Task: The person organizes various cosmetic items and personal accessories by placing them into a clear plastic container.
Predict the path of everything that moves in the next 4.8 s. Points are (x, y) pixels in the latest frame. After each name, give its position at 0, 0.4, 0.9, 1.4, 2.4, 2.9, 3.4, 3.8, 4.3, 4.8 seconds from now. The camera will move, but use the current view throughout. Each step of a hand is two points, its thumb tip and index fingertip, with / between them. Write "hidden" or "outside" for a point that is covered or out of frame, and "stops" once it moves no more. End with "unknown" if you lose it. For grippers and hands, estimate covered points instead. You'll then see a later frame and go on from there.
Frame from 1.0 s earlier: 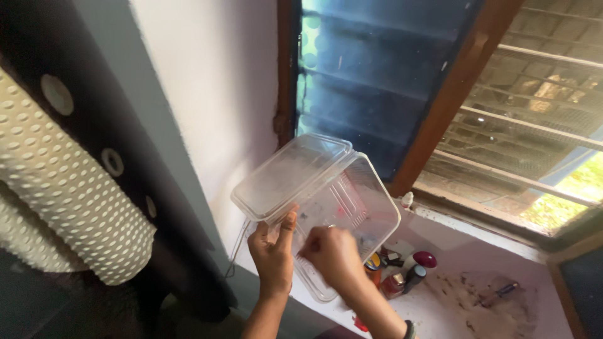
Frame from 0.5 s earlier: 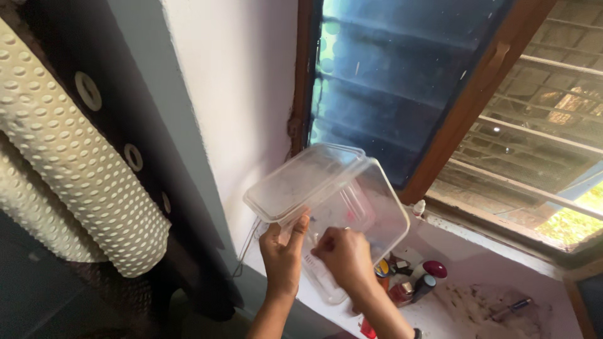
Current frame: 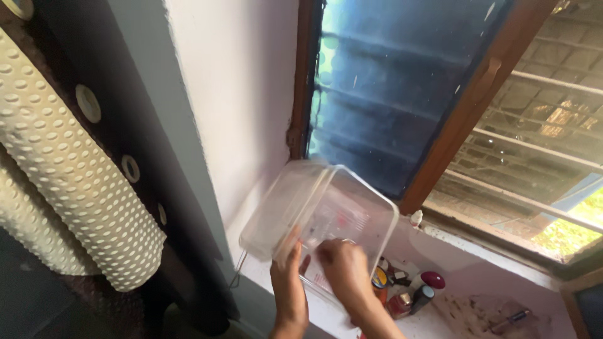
clear plastic hinged container: (316, 224) (315, 223) (303, 231) (306, 249) (312, 253) (314, 249) (311, 227) (318, 245) (290, 315) outside
small white wipe: hidden (341, 215) (324, 252) (343, 241) (307, 206) (289, 221) (303, 212) (298, 227) (287, 279) (264, 329)
left hand: (296, 243)/(298, 228) (301, 252)/(297, 237) (312, 258)/(305, 243) (299, 265)/(289, 244) (267, 238)/(288, 220) (265, 232)/(292, 217) (262, 215)/(287, 199) (258, 220)/(279, 198) (224, 281)/(256, 243) (215, 325)/(257, 284)
right hand: (321, 256)/(319, 253) (332, 230)/(330, 215) (320, 260)/(310, 244) (349, 229)/(354, 217) (314, 231)/(311, 208) (305, 242)/(296, 215) (308, 230)/(302, 207) (310, 245)/(305, 222) (291, 296)/(286, 272) (275, 337)/(273, 321)

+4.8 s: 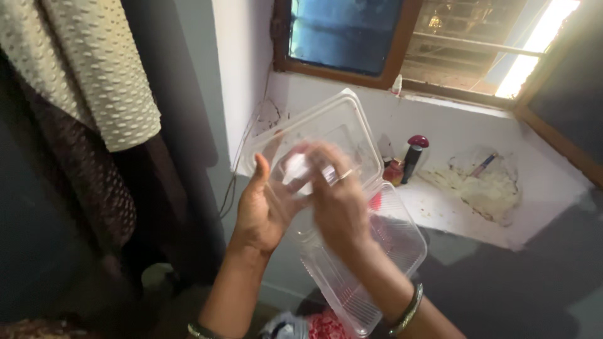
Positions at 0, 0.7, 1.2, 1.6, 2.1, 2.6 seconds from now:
clear plastic hinged container: (337, 209) (336, 222) (335, 223) (323, 211) (327, 197) (323, 206)
small white wipe: (300, 169) (319, 151) (308, 163) (325, 149) (289, 208) (319, 174)
left hand: (252, 155)/(283, 134) (269, 172)/(292, 146) (272, 172)/(294, 149) (251, 173)/(273, 141) (245, 170)/(264, 139) (243, 176)/(262, 140)
right hand: (312, 176)/(309, 159) (328, 167)/(320, 141) (322, 179)/(312, 153) (328, 171)/(321, 146) (318, 219)/(297, 193) (328, 194)/(319, 168)

